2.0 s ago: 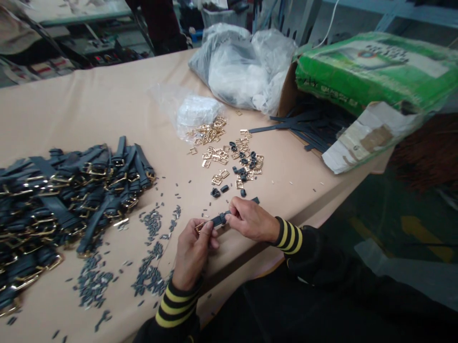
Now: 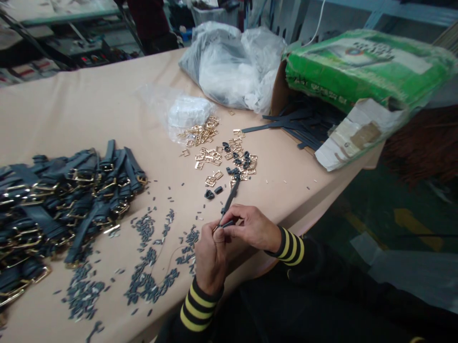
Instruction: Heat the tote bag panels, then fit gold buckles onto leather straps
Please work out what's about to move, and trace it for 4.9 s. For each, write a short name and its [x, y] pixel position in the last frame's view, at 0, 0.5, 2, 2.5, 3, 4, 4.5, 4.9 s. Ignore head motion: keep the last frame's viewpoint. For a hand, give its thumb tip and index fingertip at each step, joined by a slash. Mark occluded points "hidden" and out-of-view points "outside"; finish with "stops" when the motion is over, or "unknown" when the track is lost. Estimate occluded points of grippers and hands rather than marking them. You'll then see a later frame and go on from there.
dark leather strap: [229, 202] [232, 212] [241, 231] hidden hidden hidden hidden hidden
dark leather strap: hidden hidden hidden hidden hidden [232, 213] [246, 234] [246, 239]
left hand: [217, 227]/[220, 224] [220, 228]/[221, 234] [227, 232]/[232, 233] unknown
right hand: [220, 233]/[221, 228] [232, 217]/[226, 207] [233, 239]/[238, 242] [257, 171]/[255, 168] [272, 134]/[276, 124] [232, 222]/[235, 228] [234, 228]/[229, 234] [225, 228]/[228, 227]

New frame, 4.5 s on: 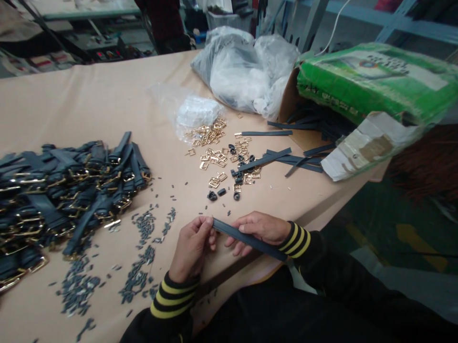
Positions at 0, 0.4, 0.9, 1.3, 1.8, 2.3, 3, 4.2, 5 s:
dark leather strap: [248, 240] [247, 244] [240, 241] [247, 224] [244, 210] [238, 216] [237, 213] [245, 205] [250, 201]
gold buckle: hidden hidden hidden hidden [216, 182] [216, 182] [216, 182] [216, 179] [222, 191]
small dark leather loop: [222, 191] [222, 191] [222, 191] [222, 190] [220, 205] [223, 213] [233, 212] hidden hidden
left hand: [215, 219]/[213, 226] [218, 220]/[216, 222] [224, 228]/[228, 228] [222, 193]/[222, 193] [230, 206]/[222, 207] [222, 210]/[220, 214] [232, 219]/[232, 214] [217, 182]/[216, 184] [218, 189]/[215, 195]
right hand: [236, 232]/[230, 238] [227, 232]/[230, 231] [228, 234]/[229, 233] [236, 215]/[239, 221] [240, 211]/[235, 212] [235, 218]/[235, 222] [236, 214]/[238, 225] [241, 200]/[243, 204] [236, 204]/[235, 201]

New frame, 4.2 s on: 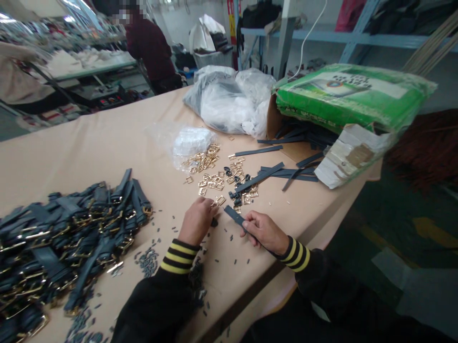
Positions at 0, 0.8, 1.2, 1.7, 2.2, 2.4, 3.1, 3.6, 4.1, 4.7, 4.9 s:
dark leather strap: [246, 227] [250, 223] [243, 226] [232, 230] [239, 245] [237, 249] [228, 247] [226, 245] [229, 248] [228, 250] [230, 255]
gold buckle: [215, 204] [220, 219] [232, 238] [232, 239] [223, 238] [219, 242] [230, 258] [231, 252] [235, 258] [236, 252] [237, 250]
left hand: [217, 207]/[216, 208] [217, 217]/[215, 223] [232, 237]/[232, 236] [231, 246]/[231, 241] [221, 243]/[217, 237] [215, 244]/[211, 241] [231, 249]/[226, 246] [226, 248]/[227, 244] [230, 251]/[230, 249] [232, 254]/[231, 245] [232, 255]/[236, 245]
right hand: [242, 223]/[245, 226] [237, 229]/[236, 226] [233, 238]/[241, 241] [237, 232]/[235, 233] [239, 243]/[232, 242] [241, 249]/[235, 248] [234, 255]/[228, 255] [233, 251]/[234, 252] [233, 253]/[236, 249] [232, 251]/[241, 249] [234, 256]/[244, 252]

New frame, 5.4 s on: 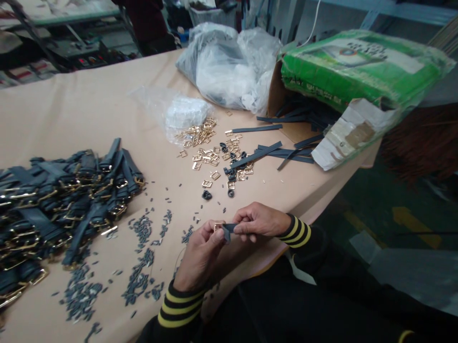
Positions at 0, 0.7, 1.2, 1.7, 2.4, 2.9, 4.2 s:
dark leather strap: [230, 228] [230, 227] [231, 217] [226, 214] [234, 202] [235, 203] [244, 232]
small dark leather loop: [207, 194] [207, 194] [207, 194] [211, 180] [223, 218] [224, 221] [239, 233]
left hand: [226, 232]/[223, 235] [225, 224]/[225, 229] [221, 220]/[221, 229] [214, 217]/[216, 226] [218, 221]/[219, 228] [215, 221]/[222, 226] [234, 234]/[235, 241]
right hand: [231, 234]/[235, 233] [231, 229]/[236, 231] [215, 197]/[212, 197] [212, 184]/[208, 183] [224, 216]/[222, 216] [221, 227]/[220, 221] [247, 234]/[250, 241]

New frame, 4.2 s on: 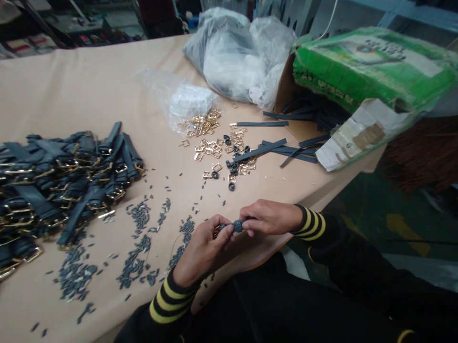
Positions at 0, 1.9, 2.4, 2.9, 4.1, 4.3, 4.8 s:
dark leather strap: [243, 225] [227, 227] hidden hidden hidden hidden hidden
dark leather strap: [261, 151] [261, 151] [255, 152] [257, 153] [243, 225] [242, 226] [242, 230]
small dark leather loop: [238, 226] [219, 232] hidden hidden hidden hidden hidden
left hand: [233, 227]/[233, 233] [219, 233]/[216, 230] unknown
right hand: [246, 227]/[249, 234] [229, 233]/[233, 232] [263, 155]/[258, 148] [254, 154]/[252, 159] [228, 219]/[232, 224] [226, 218]/[229, 223] [221, 216]/[225, 218]

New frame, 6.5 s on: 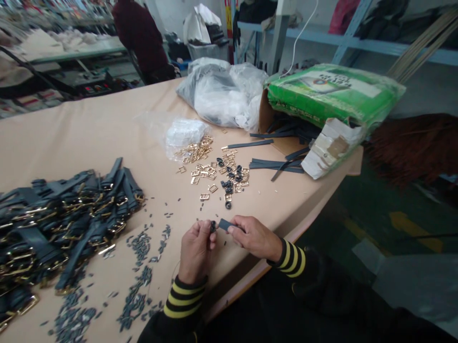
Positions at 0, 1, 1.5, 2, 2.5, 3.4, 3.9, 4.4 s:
dark leather strap: [232, 228] [224, 243] [223, 213] [218, 205] [191, 227] [207, 233] [220, 246] [217, 231]
gold buckle: [205, 196] [205, 196] [203, 198] [202, 201] [181, 218] [208, 234] [206, 254] hidden
small dark leather loop: [213, 226] [221, 244] hidden hidden hidden hidden hidden hidden
left hand: [212, 222]/[212, 230] [228, 245]/[231, 248] [203, 204]/[208, 200] [200, 201]/[200, 204] [176, 219]/[177, 217] [206, 234]/[208, 236] [203, 258]/[204, 260] [195, 243]/[197, 241]
right hand: [230, 230]/[233, 238] [222, 242]/[226, 236] [227, 221]/[225, 219] [218, 209]/[220, 209] [193, 230]/[189, 230] [206, 240]/[211, 231] [225, 246]/[225, 246] [222, 235]/[222, 235]

